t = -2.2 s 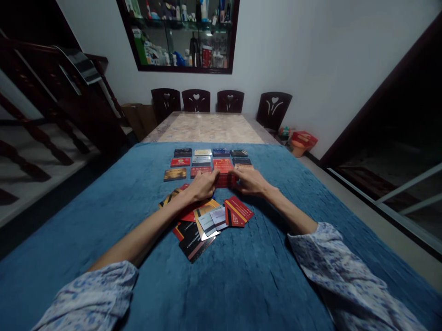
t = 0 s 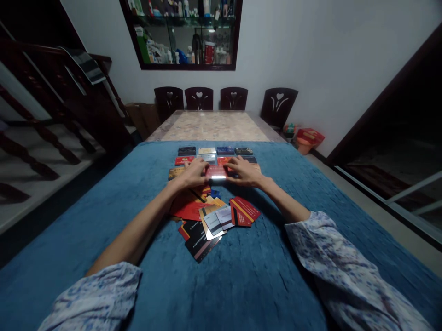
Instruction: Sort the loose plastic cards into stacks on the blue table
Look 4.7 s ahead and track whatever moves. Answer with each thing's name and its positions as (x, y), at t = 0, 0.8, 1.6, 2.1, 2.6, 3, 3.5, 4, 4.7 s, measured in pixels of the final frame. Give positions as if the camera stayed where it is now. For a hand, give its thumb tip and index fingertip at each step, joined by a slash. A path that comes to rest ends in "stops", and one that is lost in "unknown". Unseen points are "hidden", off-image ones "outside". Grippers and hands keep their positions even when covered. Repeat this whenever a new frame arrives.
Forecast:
small stack of red cards: (217, 173) (206, 167) stops
left hand: (205, 179)/(209, 171) (198, 173)/(201, 166) (197, 175)/(200, 167) (197, 175)/(201, 168) (197, 175)/(201, 169) (197, 175)/(201, 171) (200, 171)/(203, 170) (210, 174)/(214, 174) (222, 201)/(227, 200)
right hand: (225, 179)/(222, 168) (215, 173)/(213, 166) (215, 175)/(213, 169) (214, 174)/(213, 170) (214, 174)/(212, 169) (214, 175)/(212, 169) (214, 167)/(212, 162) (217, 165)/(215, 165) (235, 184)/(231, 183)

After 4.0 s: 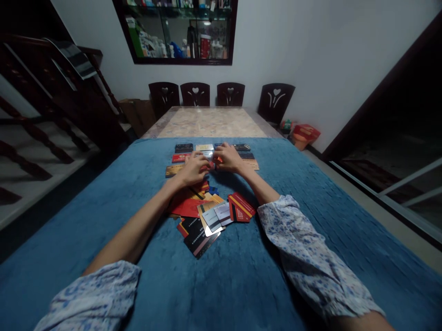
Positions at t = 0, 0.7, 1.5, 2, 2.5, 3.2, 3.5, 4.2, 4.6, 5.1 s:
small stack of red cards: (242, 205) (242, 205) (235, 203) (240, 194) (242, 190) (241, 189) (241, 189) (239, 183) (240, 179) (237, 179)
pile of mixed loose cards: (202, 220) (202, 220) (197, 206) (198, 213) stops
left hand: (207, 171)/(211, 171) (220, 198)/(225, 197) (222, 241)/(234, 220) (232, 214)/(234, 200) (240, 199)/(236, 189) (233, 192)/(234, 192) (235, 193)/(233, 192) (226, 181)/(231, 185) (225, 179)/(231, 179) (225, 180)/(234, 172)
right hand: (215, 162)/(212, 162) (233, 181)/(229, 179) (234, 224)/(225, 203) (240, 210)/(233, 187) (246, 204)/(242, 186) (250, 199)/(244, 188) (250, 195)/(247, 192) (250, 183)/(248, 187) (250, 178)/(246, 177) (249, 179)/(244, 174)

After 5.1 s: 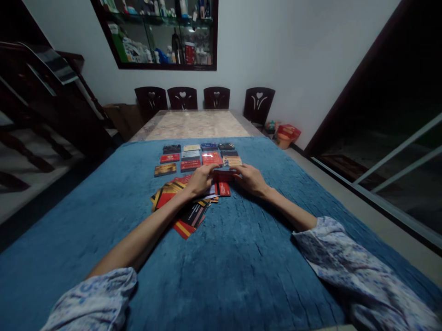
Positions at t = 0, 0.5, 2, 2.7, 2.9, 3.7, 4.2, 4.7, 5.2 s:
small stack of red cards: (223, 176) (223, 174) (218, 174) (204, 169) (198, 167) (187, 163) stops
left hand: (211, 176)/(219, 169) (211, 178)/(219, 171) (211, 181)/(215, 173) (196, 177)/(202, 169) (193, 176)/(197, 166) (183, 172)/(186, 166) stops
right hand: (233, 174)/(229, 170) (232, 178)/(227, 170) (228, 182)/(225, 169) (215, 176)/(213, 166) (210, 175)/(207, 166) (199, 170)/(198, 165) (199, 169)/(198, 166) (200, 169)/(198, 164) (199, 172)/(199, 167)

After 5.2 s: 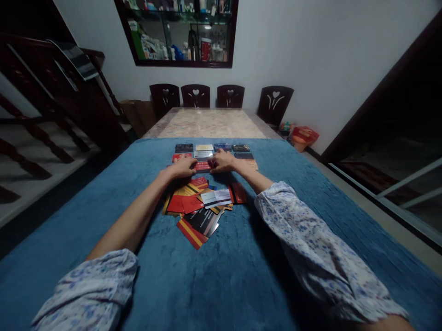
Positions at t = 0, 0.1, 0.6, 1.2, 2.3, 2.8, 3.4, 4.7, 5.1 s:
left hand: (194, 171)/(198, 166) (194, 171)/(197, 167) (195, 171)/(197, 167) (195, 171)/(198, 165) (206, 169)/(211, 169) (217, 180)/(227, 180) (221, 188)/(235, 189) (223, 188)/(230, 190) (218, 190)/(231, 189)
right hand: (211, 173)/(211, 167) (211, 172)/(211, 167) (212, 171)/(211, 167) (212, 172)/(210, 166) (229, 168)/(226, 166) (241, 180)/(238, 179) (244, 187)/(239, 187) (237, 204)/(238, 191) (244, 198)/(236, 189)

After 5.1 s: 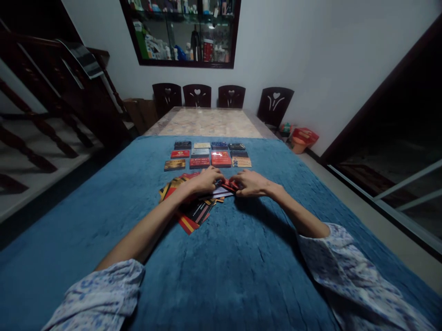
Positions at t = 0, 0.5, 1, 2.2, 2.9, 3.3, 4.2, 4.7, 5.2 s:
small stack of red cards: (231, 185) (230, 181) (227, 177) (227, 175) (226, 174) (227, 174) (223, 174) (211, 166) (201, 162)
left hand: (213, 185)/(225, 184) (218, 181)/(227, 182) (218, 176)/(223, 179) (215, 178)/(224, 170) (218, 179)/(222, 170) (217, 180)/(222, 170) (215, 179)/(218, 174) (201, 173)/(207, 166) (194, 167)/(198, 164)
right hand: (236, 193)/(229, 185) (238, 183)/(231, 183) (237, 176)/(233, 177) (236, 180)/(232, 168) (234, 180)/(233, 165) (233, 181)/(232, 166) (229, 181)/(229, 170) (218, 174)/(218, 163) (211, 169)/(211, 161)

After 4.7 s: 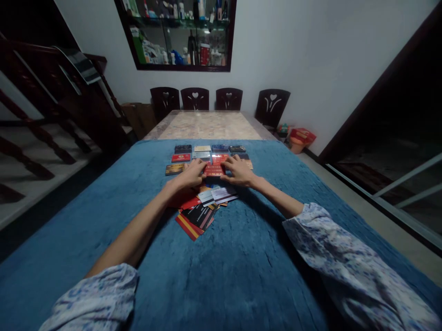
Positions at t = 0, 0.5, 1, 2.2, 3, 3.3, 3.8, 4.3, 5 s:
small stack of red cards: (213, 170) (203, 165) stops
left hand: (203, 176)/(209, 169) (196, 171)/(200, 167) (193, 169)/(196, 163) (193, 170)/(196, 167) (192, 170)/(196, 166) (193, 169)/(195, 162) (198, 167)/(201, 164) (207, 179)/(212, 178) (218, 201)/(218, 197)
right hand: (220, 177)/(220, 166) (213, 172)/(212, 164) (209, 171)/(208, 163) (208, 171)/(207, 167) (210, 172)/(208, 164) (213, 166)/(208, 158) (225, 171)/(220, 170) (228, 182)/(224, 181) (231, 202)/(225, 191)

